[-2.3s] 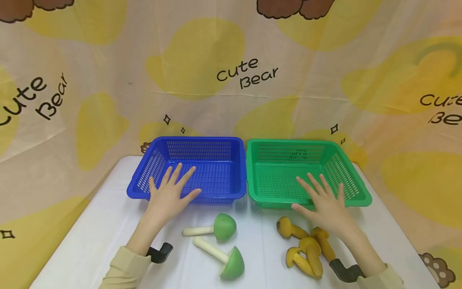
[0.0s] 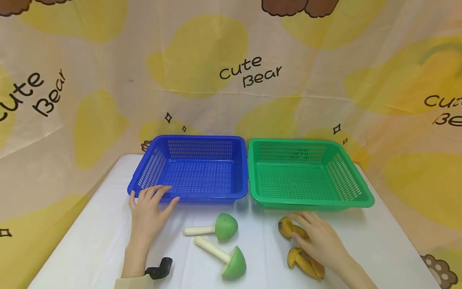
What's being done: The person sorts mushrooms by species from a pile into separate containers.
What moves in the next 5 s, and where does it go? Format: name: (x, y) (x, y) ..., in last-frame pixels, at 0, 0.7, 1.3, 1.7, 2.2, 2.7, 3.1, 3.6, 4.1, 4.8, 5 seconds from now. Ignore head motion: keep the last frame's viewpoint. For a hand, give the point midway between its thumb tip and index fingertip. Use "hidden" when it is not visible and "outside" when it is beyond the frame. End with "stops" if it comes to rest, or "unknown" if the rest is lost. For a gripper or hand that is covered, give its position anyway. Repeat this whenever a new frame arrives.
yellow toy mushroom with dark-tipped cap: (290, 229) (290, 229) (290, 229) (288, 229) (284, 228) (281, 224) (277, 219) (269, 207) (254, 189) (232, 173) (226, 170)
right hand: (287, 226) (284, 227) (282, 229) (281, 229) (277, 228) (273, 225) (270, 220) (260, 207) (246, 188) (226, 173) (220, 171)

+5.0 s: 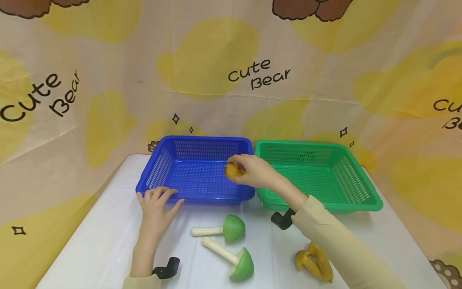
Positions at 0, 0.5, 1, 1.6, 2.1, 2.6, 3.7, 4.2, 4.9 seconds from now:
yellow toy mushroom with dark-tipped cap: (234, 171) (226, 171) (223, 176) (220, 183) (221, 186) (225, 187) stops
right hand: (228, 172) (220, 170) (218, 177) (214, 182) (216, 182) (219, 179) (230, 184) (243, 193) (266, 212)

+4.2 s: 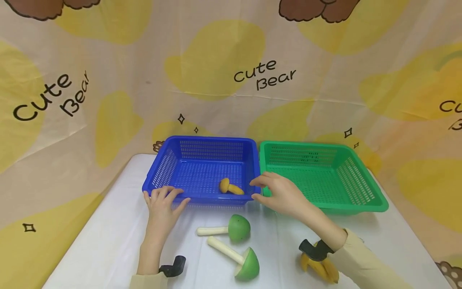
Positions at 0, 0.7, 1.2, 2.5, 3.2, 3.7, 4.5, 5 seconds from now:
yellow toy mushroom with bright cap: (314, 265) (314, 265) (314, 265) (314, 265) (307, 261) (301, 255) (293, 243) (282, 226)
right hand: (249, 193) (272, 212) (284, 231) (299, 262) (298, 260) (289, 252) (278, 239) (270, 223)

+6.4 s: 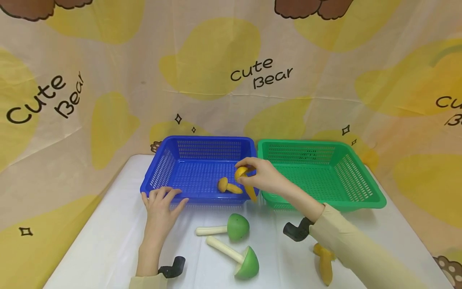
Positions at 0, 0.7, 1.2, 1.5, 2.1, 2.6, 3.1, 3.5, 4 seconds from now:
yellow toy mushroom with bright cap: (245, 181) (240, 172) (239, 173) (239, 174) (234, 179) stops
right hand: (234, 175) (228, 166) (228, 167) (229, 168) (228, 172) (228, 171) (233, 172) (242, 178) (257, 185)

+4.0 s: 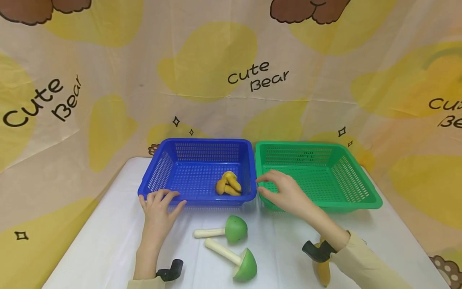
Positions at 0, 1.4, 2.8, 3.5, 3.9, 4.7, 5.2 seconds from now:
yellow toy mushroom: (336, 242) (336, 242) (333, 242) (333, 239) (330, 235) (314, 224) (298, 213)
right hand: (255, 186) (311, 218) (329, 238) (328, 235) (324, 232) (308, 222) (293, 212)

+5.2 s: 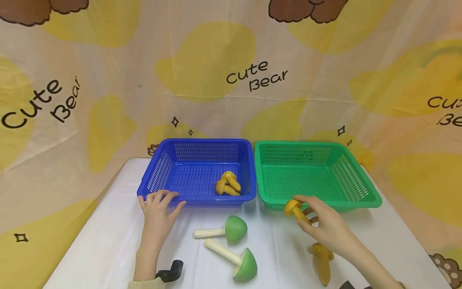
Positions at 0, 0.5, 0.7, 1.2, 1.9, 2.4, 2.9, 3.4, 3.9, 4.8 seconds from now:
yellow toy mushroom: (297, 213) (278, 201) (270, 195) (254, 185) (232, 173) (222, 174) (216, 182) (213, 188) (212, 193) (212, 193)
right hand: (293, 211) (273, 198) (266, 193) (249, 183) (229, 173) (218, 173) (212, 181) (209, 186) (213, 184) (231, 181)

